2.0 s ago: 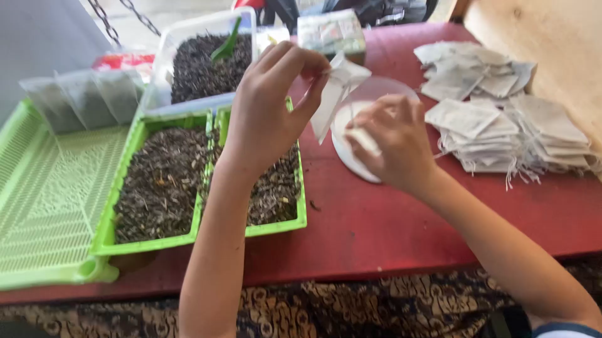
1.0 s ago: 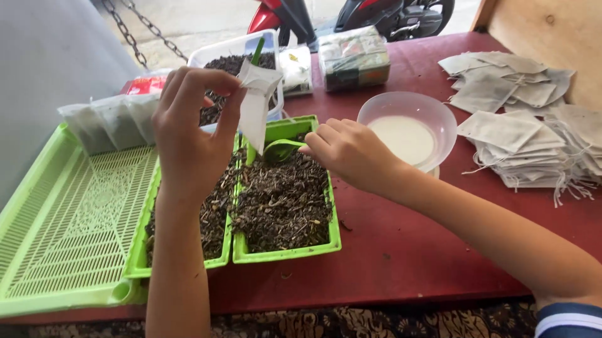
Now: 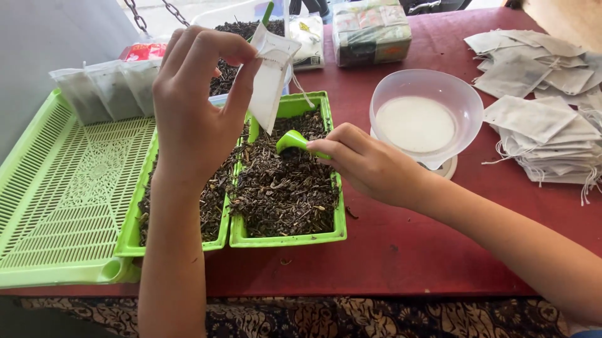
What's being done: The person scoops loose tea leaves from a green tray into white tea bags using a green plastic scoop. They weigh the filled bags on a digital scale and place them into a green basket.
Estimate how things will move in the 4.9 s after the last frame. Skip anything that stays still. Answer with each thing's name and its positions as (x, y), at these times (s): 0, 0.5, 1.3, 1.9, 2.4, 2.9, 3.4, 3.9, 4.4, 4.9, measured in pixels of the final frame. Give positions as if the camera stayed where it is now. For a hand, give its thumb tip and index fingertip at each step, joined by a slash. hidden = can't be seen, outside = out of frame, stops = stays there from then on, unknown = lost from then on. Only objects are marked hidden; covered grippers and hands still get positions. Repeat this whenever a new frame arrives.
white drawstring tea bag: (270, 77) (268, 80) (269, 81) (271, 78) (268, 80) (270, 81) (270, 82) (263, 82) (245, 69) (245, 70)
green plastic scoop: (301, 144) (303, 135) (288, 163) (290, 118) (294, 113) (301, 120) (300, 124) (297, 113) (281, 171) (279, 184)
left hand: (254, 55)/(249, 61) (255, 62)/(251, 61) (255, 62)/(253, 62) (257, 60)/(254, 62) (257, 60)/(255, 64) (259, 62)/(256, 64) (260, 62)/(257, 64) (251, 58)/(248, 60) (231, 43)/(226, 48) (229, 41)/(226, 49)
right hand: (329, 162)/(310, 146) (341, 153)/(329, 145) (302, 185)/(287, 169) (303, 134)/(288, 122) (303, 125)/(294, 109) (305, 116)/(310, 125) (305, 114)/(309, 134) (310, 105)/(305, 103) (301, 181)/(290, 169) (291, 206)/(301, 209)

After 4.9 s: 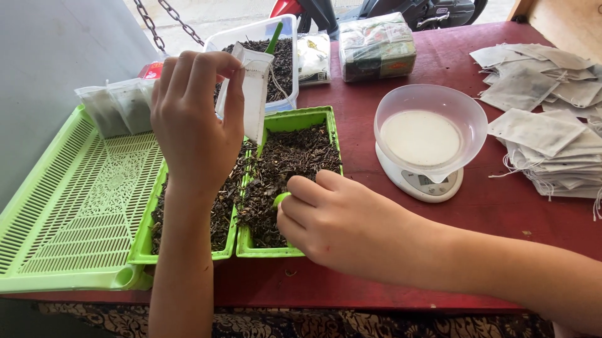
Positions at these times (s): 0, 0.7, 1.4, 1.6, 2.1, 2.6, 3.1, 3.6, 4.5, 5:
white drawstring tea bag: (251, 93) (250, 94) (249, 93) (249, 94) (248, 94) (248, 95) (249, 94) (246, 96) (247, 96) (246, 110)
green plastic scoop: (282, 199) (285, 138) (305, 133) (305, 134) (309, 140) (310, 147) (310, 149) (302, 145) (304, 142) (311, 126)
left hand: (237, 68)/(234, 75) (236, 68)/(232, 73) (237, 69)/(231, 73) (235, 67)/(231, 72) (232, 71)/(229, 74) (235, 69)/(229, 73) (233, 70)/(230, 73) (232, 69)/(227, 74) (233, 69)/(229, 72) (238, 85)/(240, 84)
right hand: (293, 221)/(303, 224) (304, 154)/(284, 138) (310, 143)/(305, 128) (311, 138)/(307, 132) (317, 129)/(323, 153) (316, 135)/(316, 148) (317, 129)/(315, 145) (319, 119)/(323, 134) (321, 119)/(322, 133) (331, 107)/(337, 115)

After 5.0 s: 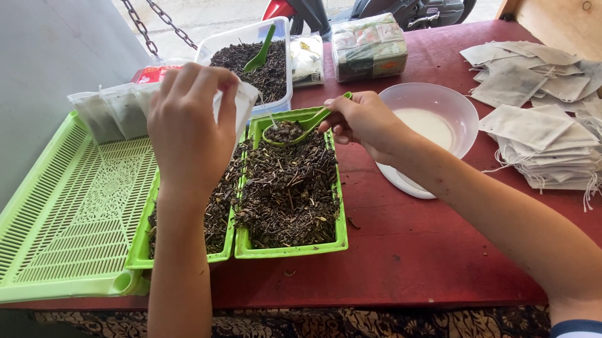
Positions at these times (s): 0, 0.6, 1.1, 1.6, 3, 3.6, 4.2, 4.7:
white drawstring tea bag: (241, 110) (255, 133) (262, 136) (267, 139) (273, 142) (277, 133) (274, 130) (271, 128)
green plastic scoop: (306, 125) (313, 115) (306, 119) (302, 124) (305, 106) (306, 99) (293, 100) (294, 92)
left hand: (232, 85)/(234, 84) (255, 117)/(256, 115) (268, 121)/(270, 122) (272, 127)/(277, 126) (268, 119)/(271, 112) (263, 112)/(261, 104) (261, 110)/(257, 105) (255, 106)/(249, 102)
right hand: (325, 105)/(331, 113) (336, 89)/(338, 101) (328, 97)/(326, 107) (316, 105)/(313, 117) (308, 107)/(303, 103) (318, 102)/(312, 92) (309, 116)/(299, 103) (310, 109)/(304, 97)

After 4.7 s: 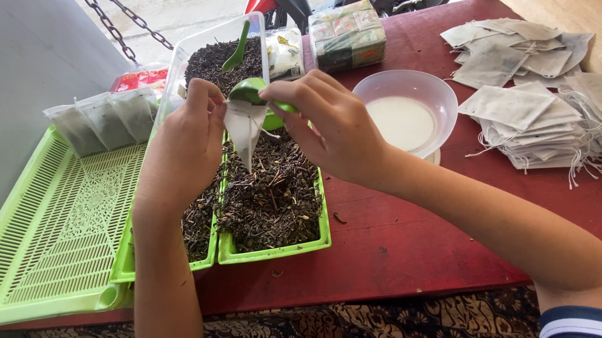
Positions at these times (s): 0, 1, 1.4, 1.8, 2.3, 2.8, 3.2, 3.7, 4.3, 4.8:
white drawstring tea bag: (244, 131) (213, 112) (213, 113) (212, 113) (213, 113) (213, 112) (214, 114) (203, 105) stops
green plastic scoop: (256, 93) (262, 183) (261, 176) (269, 131) (281, 126) (286, 137) (287, 138) (287, 126) (283, 136) (284, 129)
left hand: (223, 109)/(218, 106) (181, 92)/(172, 94) (181, 93)/(172, 92) (182, 94)/(173, 93) (182, 95)/(173, 93) (184, 95)/(174, 94) (185, 96)/(177, 96) (174, 85)/(166, 87) stops
right hand: (276, 109)/(267, 97) (266, 177)/(267, 169) (269, 171)/(267, 166) (283, 134)/(275, 125) (288, 124)/(288, 120) (287, 121)/(305, 133) (293, 114)/(297, 129) (297, 102)/(299, 113) (291, 108)/(292, 125) (296, 105)/(294, 119)

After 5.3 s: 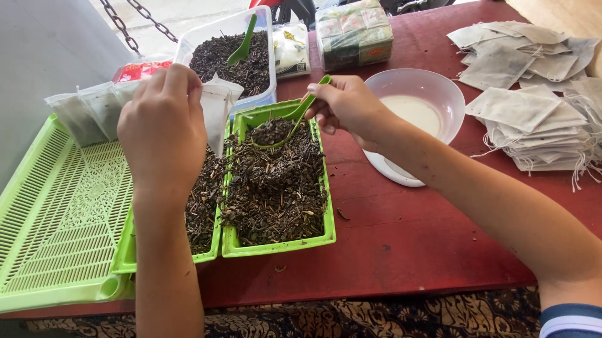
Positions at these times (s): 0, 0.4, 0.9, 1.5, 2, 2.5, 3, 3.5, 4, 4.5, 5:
white drawstring tea bag: (216, 112) (235, 133) (245, 139) (247, 143) (246, 144) (251, 139) (250, 138) (252, 136) (254, 140) (251, 127) (252, 118)
green plastic scoop: (296, 115) (305, 93) (305, 95) (302, 98) (300, 100) (293, 111) (289, 114) (283, 111) (278, 110) (272, 99) (266, 89)
left hand: (197, 89)/(194, 91) (225, 110)/(230, 101) (238, 114)/(238, 113) (242, 119)/(238, 121) (243, 120)/(238, 122) (248, 123)/(245, 126) (248, 123)/(247, 125) (248, 123)/(247, 123) (247, 119)/(245, 117) (239, 107)/(234, 104) (233, 102)/(227, 99)
right hand: (309, 88)/(309, 101) (331, 61)/(326, 77) (327, 64)/(324, 79) (320, 67)/(319, 85) (319, 69)/(317, 87) (307, 84)/(308, 98) (304, 89)/(292, 99) (291, 93)/(282, 103) (281, 114)/(274, 112) (284, 106)/(274, 98) (287, 102)/(277, 91)

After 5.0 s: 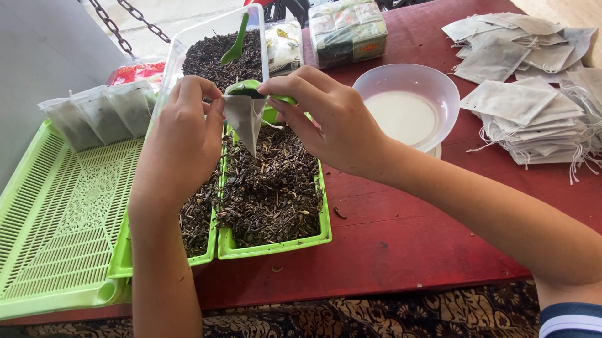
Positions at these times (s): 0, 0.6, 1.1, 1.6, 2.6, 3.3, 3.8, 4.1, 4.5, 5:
white drawstring tea bag: (243, 120) (236, 121) (233, 114) (218, 105) (220, 109) (216, 120) (224, 119) (242, 137) (241, 135) (235, 127)
green plastic scoop: (254, 91) (251, 79) (275, 54) (283, 113) (284, 133) (282, 126) (292, 88) (293, 88) (279, 87) (256, 74)
left hand: (223, 105)/(217, 101) (215, 96)/(208, 95) (206, 95)/(201, 94) (187, 84)/(180, 83) (193, 86)/(183, 88) (191, 100)/(179, 95) (204, 99)/(201, 97) (231, 111)/(227, 109) (229, 107)/(228, 106) (211, 97)/(209, 97)
right hand: (277, 104)/(265, 93) (279, 99)/(263, 84) (307, 58)/(298, 50) (290, 104)/(289, 102) (293, 104)/(290, 122) (300, 89)/(292, 109) (330, 49)/(314, 70) (327, 50)/(312, 69) (301, 54)/(292, 74) (290, 81)/(276, 67)

